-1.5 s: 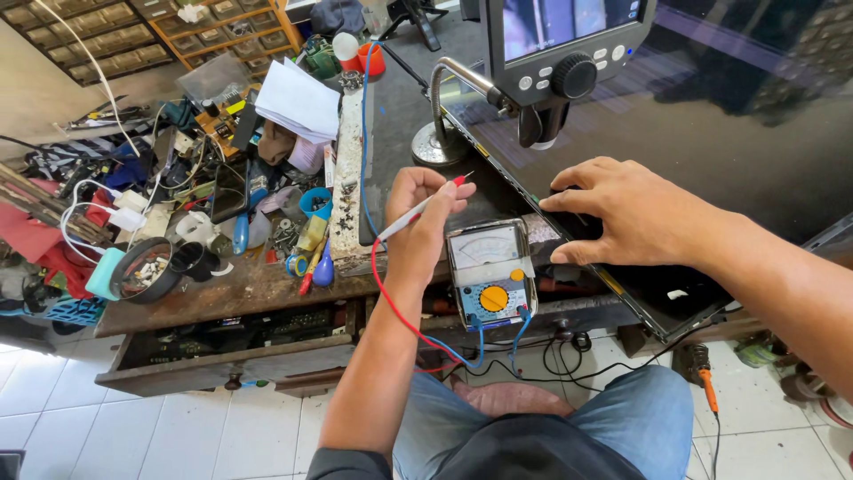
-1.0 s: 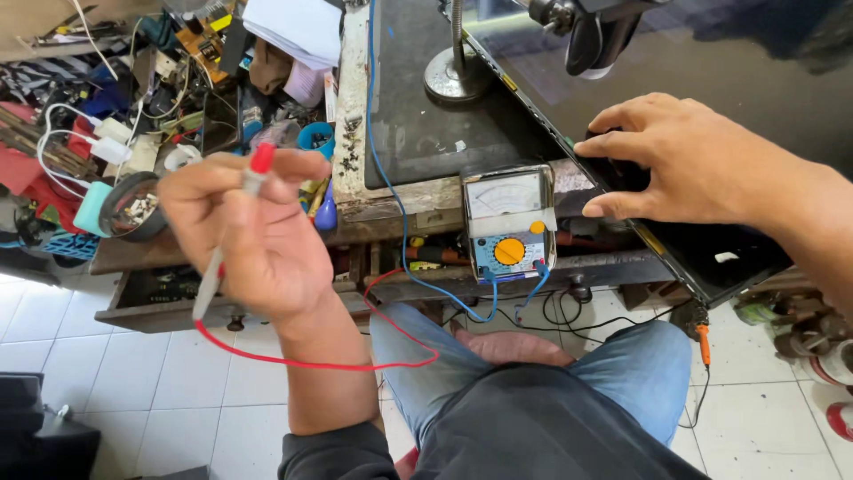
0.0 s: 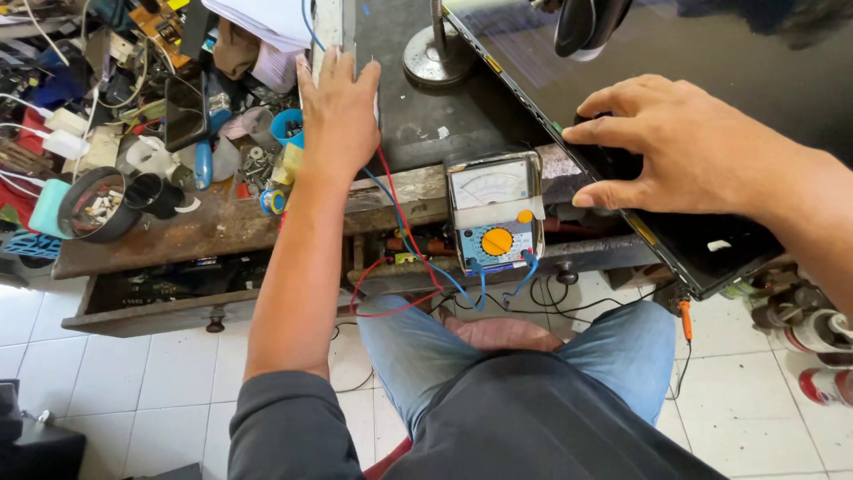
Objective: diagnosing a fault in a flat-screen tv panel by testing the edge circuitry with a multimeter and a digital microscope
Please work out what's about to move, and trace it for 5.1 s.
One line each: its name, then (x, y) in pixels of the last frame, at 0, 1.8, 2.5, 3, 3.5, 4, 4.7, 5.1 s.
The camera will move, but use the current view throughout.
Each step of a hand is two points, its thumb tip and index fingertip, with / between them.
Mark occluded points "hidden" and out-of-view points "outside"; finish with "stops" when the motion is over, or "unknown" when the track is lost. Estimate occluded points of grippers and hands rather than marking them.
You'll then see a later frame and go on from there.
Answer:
red test probe with blue lead: hidden outside (494, 219) (505, 174) (520, 164) (524, 160) (512, 147) (511, 144)
left hand: (353, 129)/(377, 72) (572, 402)/(596, 364) (520, 200)/(543, 180) (527, 162)/(520, 154) (547, 150)/(534, 144) (550, 149)/(540, 145) (537, 135)/(528, 133) (538, 133)/(530, 129)
right hand: (582, 204)/(568, 139) outside (609, 178)/(587, 129) (596, 188)/(573, 129) (590, 183)/(576, 131) stops

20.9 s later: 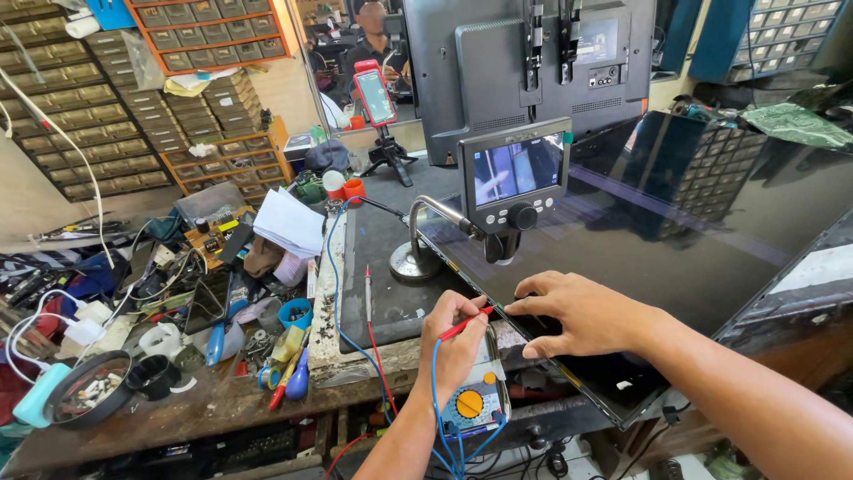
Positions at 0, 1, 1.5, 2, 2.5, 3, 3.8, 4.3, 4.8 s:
grey test probe with red tip and red lead: (368, 295) (368, 295) (368, 295) (394, 288) (383, 307) (363, 314) (449, 330) stops
red test probe with blue lead: (464, 324) (433, 351) (370, 310) (352, 311) (365, 317) (377, 323) hidden hidden hidden
left hand: (483, 316)/(477, 315) (443, 328)/(449, 327) (383, 301)/(357, 305) (374, 307)/(383, 305) (373, 281)/(374, 283) (397, 308)/(393, 312) (479, 318)/(470, 316) (482, 316)/(476, 313) (485, 315)/(477, 314)

